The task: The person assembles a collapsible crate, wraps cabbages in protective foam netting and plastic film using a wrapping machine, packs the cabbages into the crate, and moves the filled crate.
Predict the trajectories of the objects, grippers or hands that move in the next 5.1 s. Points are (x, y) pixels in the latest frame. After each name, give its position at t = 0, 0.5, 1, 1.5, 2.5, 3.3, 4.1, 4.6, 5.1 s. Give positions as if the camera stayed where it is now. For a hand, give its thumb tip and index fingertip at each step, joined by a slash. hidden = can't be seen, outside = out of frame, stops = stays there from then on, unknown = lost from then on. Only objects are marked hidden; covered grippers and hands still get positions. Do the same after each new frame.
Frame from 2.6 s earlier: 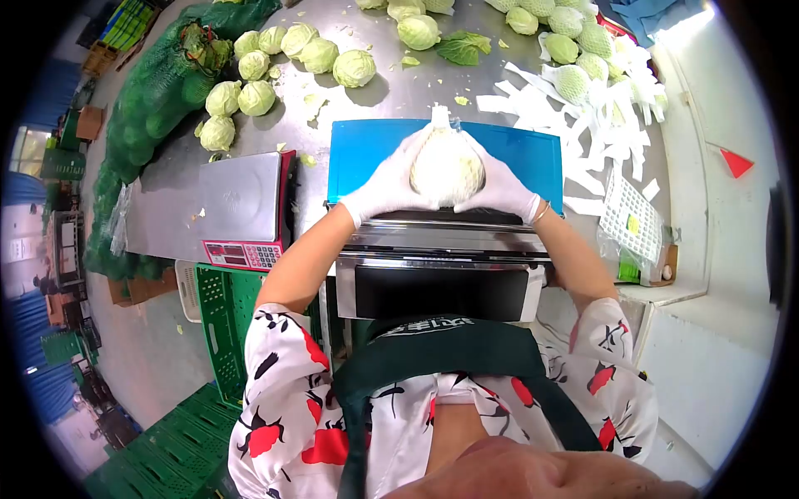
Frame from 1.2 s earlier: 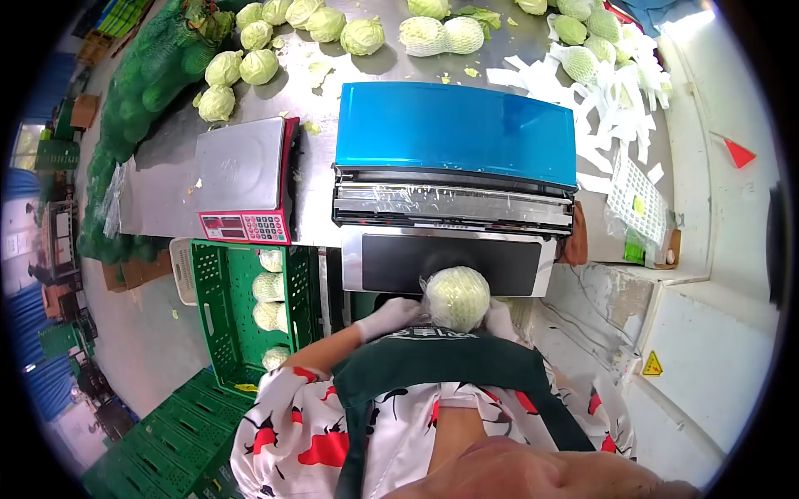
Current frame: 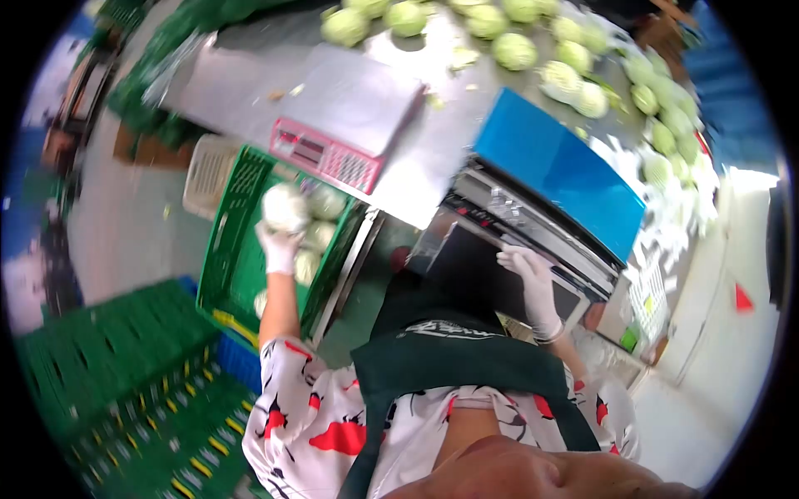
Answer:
pair of cabbages in one foam net: (574, 90) (574, 90) (582, 89) (595, 203) (644, 208) (570, 282) (535, 289) (492, 318) (485, 325)
left hand: (260, 216)/(282, 209) (546, 76)/(534, 74) (583, 77)/(563, 67) (574, 190)/(567, 155) (600, 203)/(590, 121) (546, 269)/(533, 242) (484, 260)/(498, 238) (465, 297)/(472, 298) (476, 276)/(508, 287)
right hand: (518, 256)/(507, 251) (614, 115)/(618, 120) (600, 90)/(599, 93) (609, 221)/(633, 211) (663, 283)/(670, 257) (592, 317)/(595, 282) (563, 328)/(558, 330) (499, 326)/(497, 326) (539, 303)/(514, 290)

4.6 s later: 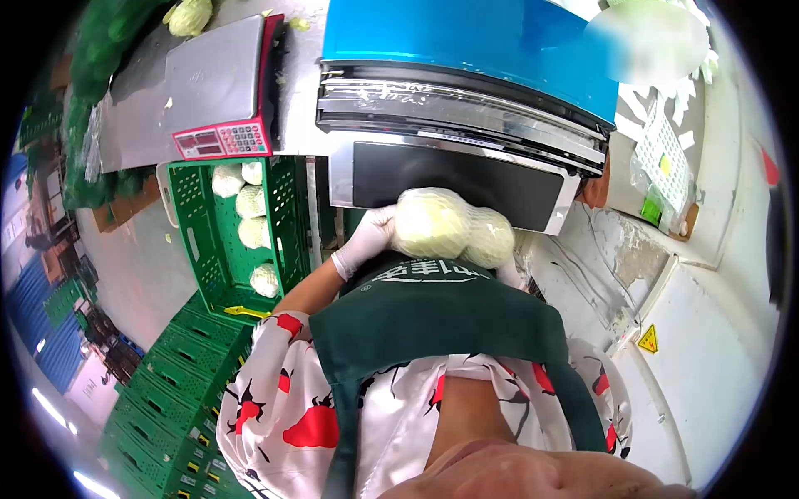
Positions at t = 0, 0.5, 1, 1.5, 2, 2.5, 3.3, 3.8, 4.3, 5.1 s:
pair of cabbages in one foam net: (452, 228) (406, 258) (231, 266) (249, 251) stops
cabbage in white foam net: hidden hidden hidden outside outside outside (528, 32) (509, 28) (509, 28) (465, 208)
left hand: (403, 216)/(415, 214) (344, 215)/(394, 214) (209, 285)/(217, 261) (257, 265)/(243, 287) (214, 227)/(198, 231) (209, 202)/(204, 195) (515, 51)/outside (388, 102)/(360, 59) (448, 60)/outside (446, 196)/(441, 216)
right hand: (468, 233)/(468, 233) (460, 217)/(430, 204) (269, 284)/(265, 250) (302, 227)/(308, 204) outside outside (531, 52)/(568, 41) (568, 128)/(595, 124) (642, 120)/(659, 36) (497, 201)/(469, 218)

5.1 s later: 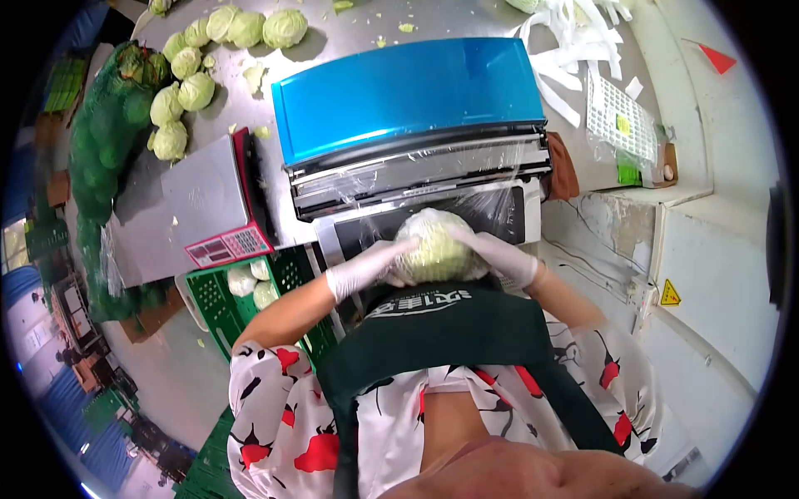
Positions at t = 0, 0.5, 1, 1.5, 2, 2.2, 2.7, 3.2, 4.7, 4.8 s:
cabbage in white foam net: (433, 247) (428, 253) (453, 278) (335, 288) hidden hidden hidden (254, 335) stops
cabbage in white foam net: outside outside outside outside outside outside outside (405, 89) (193, 201) (193, 199)
cabbage in white foam net: hidden hidden hidden hidden outside outside outside outside (338, 22) (345, 16)
left hand: (415, 243)/(421, 260) (356, 265)/(360, 246) (407, 274)/(408, 264) (284, 295)/(307, 275) (207, 311)/(218, 304) (185, 231)/(184, 225) (201, 162)/(202, 156) (415, 112)/(368, 54) (205, 230)/(175, 231) (221, 194)/(190, 186)
right hand: (454, 232)/(442, 254) (505, 241)/(498, 255) (427, 266)/(420, 263) (399, 209)/(392, 195) (466, 20)/(463, 22) outside outside (396, 80)/(410, 62) (321, 7)/(322, 16) outside/(332, 1)

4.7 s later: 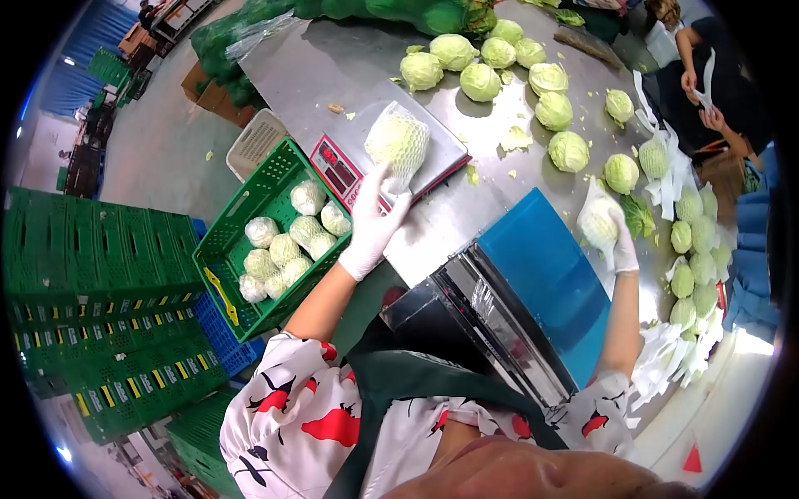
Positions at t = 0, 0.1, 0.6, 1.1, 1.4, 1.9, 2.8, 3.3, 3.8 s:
cabbage in white foam net: (599, 221) (611, 236) (580, 319) (578, 318) (578, 318) (549, 348) (447, 390) (429, 395) (371, 367)
left hand: (403, 198)/(388, 161) (458, 216)/(451, 175) (561, 312)/(577, 278) (489, 313)/(503, 309) (555, 332)/(584, 250) (542, 352)/(539, 327) (422, 350)/(437, 342) (419, 376)/(425, 370) (365, 333)/(382, 340)
right hand: (613, 211)/(602, 206) (627, 232)/(620, 221) (577, 357)/(612, 360) (551, 395)/(553, 388) (612, 427)/(617, 413) (567, 364)/(570, 342) (487, 429)/(473, 431) (440, 378)/(434, 376) (389, 342)/(398, 325)

